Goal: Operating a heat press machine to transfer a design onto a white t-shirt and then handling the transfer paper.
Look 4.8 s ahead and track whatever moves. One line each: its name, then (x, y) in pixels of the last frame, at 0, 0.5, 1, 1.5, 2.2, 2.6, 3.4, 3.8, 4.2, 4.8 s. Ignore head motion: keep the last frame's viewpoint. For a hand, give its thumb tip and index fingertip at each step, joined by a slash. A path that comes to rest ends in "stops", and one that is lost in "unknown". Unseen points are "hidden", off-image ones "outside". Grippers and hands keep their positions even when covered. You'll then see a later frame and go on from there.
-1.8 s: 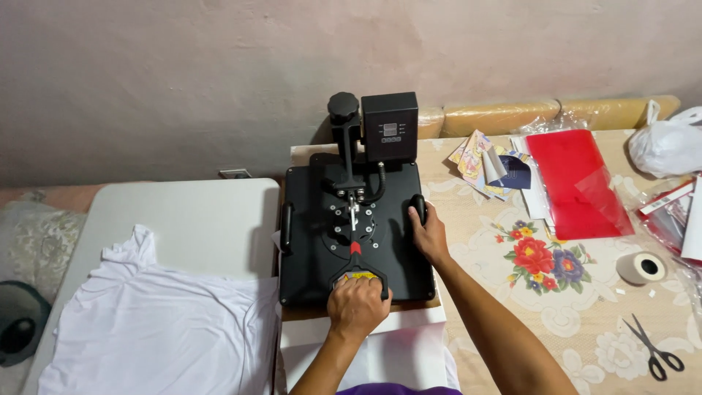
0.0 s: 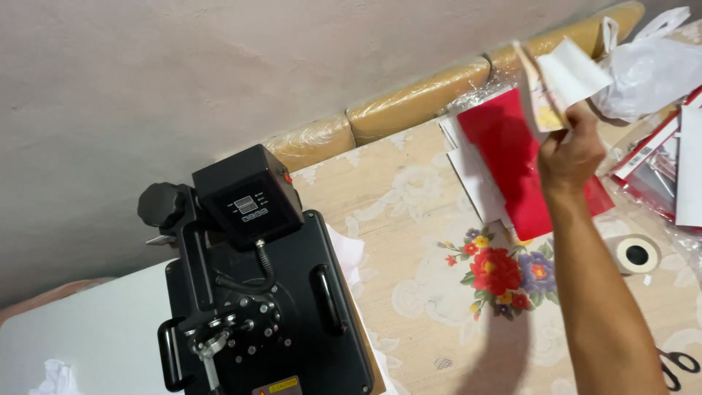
black heat press: hidden hidden (260, 320) (236, 353) (237, 361) (239, 357) (235, 356) outside outside (164, 372)
bunch of printed paper cutouts: (557, 86) (604, 90) (604, 90) (604, 90) (604, 90) (604, 90) (604, 90) (604, 90) hidden hidden
white t-shirt: (55, 380) (55, 380) (55, 380) (55, 380) (55, 380) (55, 380) (55, 380) (55, 380) (55, 380) outside
white transfer paper: (363, 392) (363, 392) (363, 392) (363, 392) outside outside outside stops
right hand: (567, 132)/(568, 113) (568, 155)/(576, 144) (436, 328)/(440, 309) outside/(402, 370) outside/(394, 384) outside/(390, 393) outside outside outside outside

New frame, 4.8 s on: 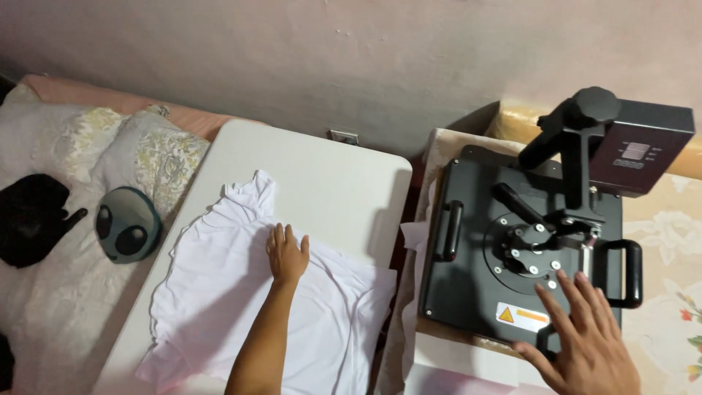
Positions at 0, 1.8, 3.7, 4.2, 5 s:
black heat press: (526, 241) (517, 242) (508, 245) (509, 242) (522, 245)
white t-shirt: (263, 305) (264, 306) (198, 375) (215, 369) (219, 364)
left hand: (306, 240)/(289, 228) (233, 372)/(240, 393) (223, 384)/(204, 370) (197, 309)/(187, 298) (212, 303)/(193, 295)
right hand: (515, 353)/(539, 287) (532, 353)/(546, 299) (521, 348)/(531, 294) (518, 348)/(529, 292) (510, 343)/(528, 292)

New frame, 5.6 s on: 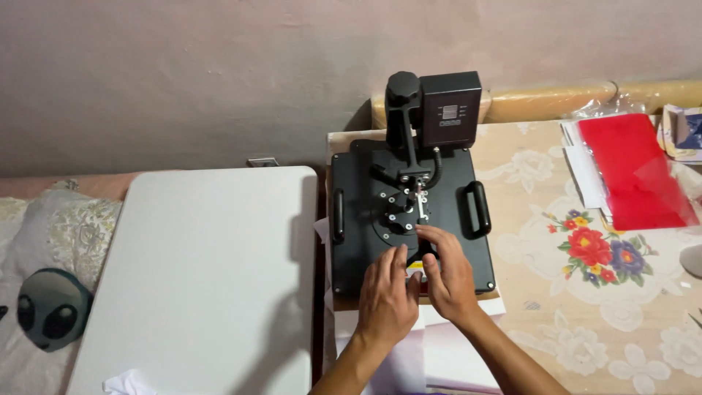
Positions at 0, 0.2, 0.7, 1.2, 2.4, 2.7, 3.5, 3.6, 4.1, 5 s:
left hand: (414, 275)/(403, 249) (442, 253)/(421, 256) (464, 266)/(446, 276) (462, 274)/(443, 284) (458, 273)/(437, 289) stops
right hand: (429, 255)/(417, 231) (456, 254)/(428, 229) (478, 191)/(492, 183) (471, 190)/(480, 193) stops

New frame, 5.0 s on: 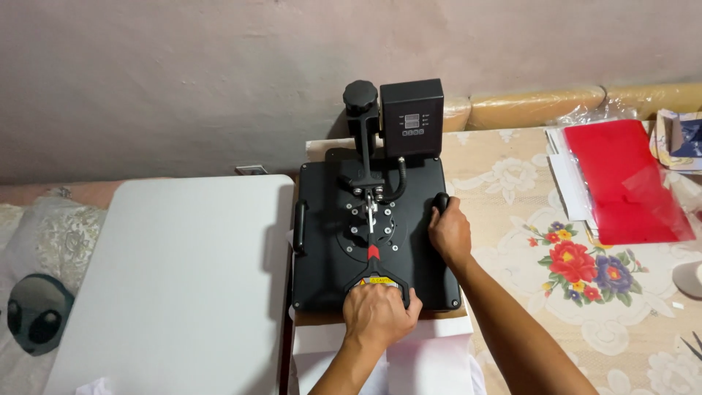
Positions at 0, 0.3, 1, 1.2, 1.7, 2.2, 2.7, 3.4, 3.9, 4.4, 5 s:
black heat press: (373, 225) (372, 225) (374, 226) (373, 226) (376, 225) (376, 225) (376, 225) (375, 228) (428, 201) (452, 153) (453, 143)
left hand: (412, 291)/(390, 307) (411, 291)/(389, 306) (406, 304)/(392, 310) (396, 306)/(391, 309) (410, 274)/(393, 284) (400, 118)/(375, 102) (392, 108)/(355, 72) (303, 228)/(299, 244) (386, 259)/(385, 261) (483, 217)/(480, 218) (445, 218)/(448, 217)
right hand: (436, 208)/(446, 209) (434, 208)/(445, 208) (435, 207)/(447, 208) (434, 209)/(447, 204) (435, 214)/(451, 199) (433, 210)/(452, 193) (433, 215)/(452, 196) (446, 248)/(464, 227) (514, 285)/(534, 280) (465, 355)/(472, 340) (461, 358)/(467, 343)

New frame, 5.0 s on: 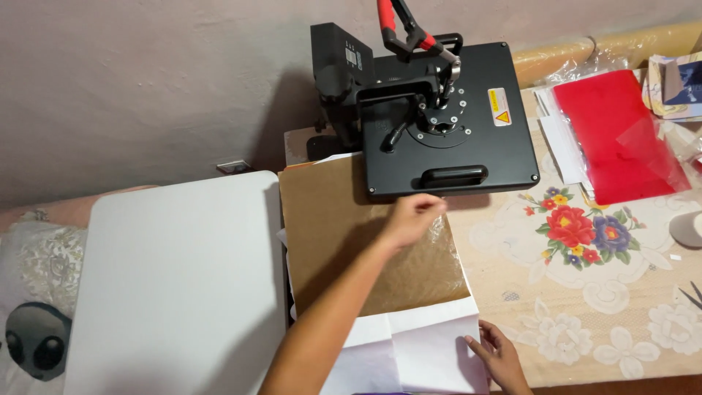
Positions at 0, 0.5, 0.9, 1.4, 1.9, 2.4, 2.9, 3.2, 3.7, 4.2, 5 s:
white t-shirt: (485, 355) (485, 355) (485, 355) (485, 355) (485, 355) (485, 355) (485, 355) (485, 355) (485, 355) (485, 355) (331, 180)
brown teflon sheet: (367, 241) (343, 231) (342, 224) (359, 238) (319, 257) (239, 312) (464, 281) (579, 265) (594, 288) (617, 274) (617, 274)
left hand: (439, 203)/(442, 202) (293, 181)/(279, 178) (292, 196)/(285, 195) (282, 200)/(281, 201) (229, 212)/(225, 213) (118, 324)/(108, 300) unknown
right hand: (467, 337)/(471, 321) (471, 297)/(471, 292) (456, 269)/(463, 268) (457, 269)/(462, 266) (436, 283)/(446, 272) (376, 287)/(384, 252) (458, 300)/(485, 246) (658, 315)/(679, 301) (650, 268)/(675, 250) (483, 323)/(484, 307) (477, 371)/(501, 365)

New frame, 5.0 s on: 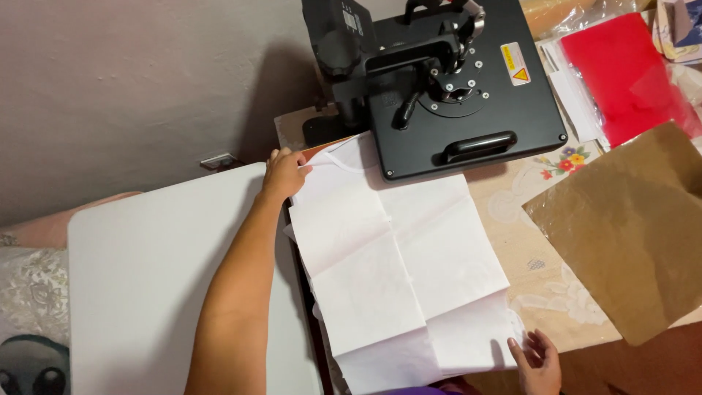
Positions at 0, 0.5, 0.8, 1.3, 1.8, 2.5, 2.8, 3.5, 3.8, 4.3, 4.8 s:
left hand: (310, 166)/(303, 165) (323, 200)/(304, 162) (320, 200)/(300, 190) (319, 208)/(317, 188) (314, 206)/(308, 194) (303, 202)/(301, 198) (302, 200)/(301, 197) (305, 197)/(299, 196) (303, 198)/(299, 192) (380, 254)/(379, 219) (376, 263)/(386, 226)
right hand: (512, 341)/(534, 332) (495, 370)/(502, 364) (526, 368)/(490, 349) (517, 367)/(505, 372) (470, 321)/(496, 294) (496, 324)/(496, 297) (494, 317)/(494, 290) (439, 308)/(464, 269) (358, 321)/(379, 263) (357, 321)/(379, 261) (359, 295)/(378, 245)

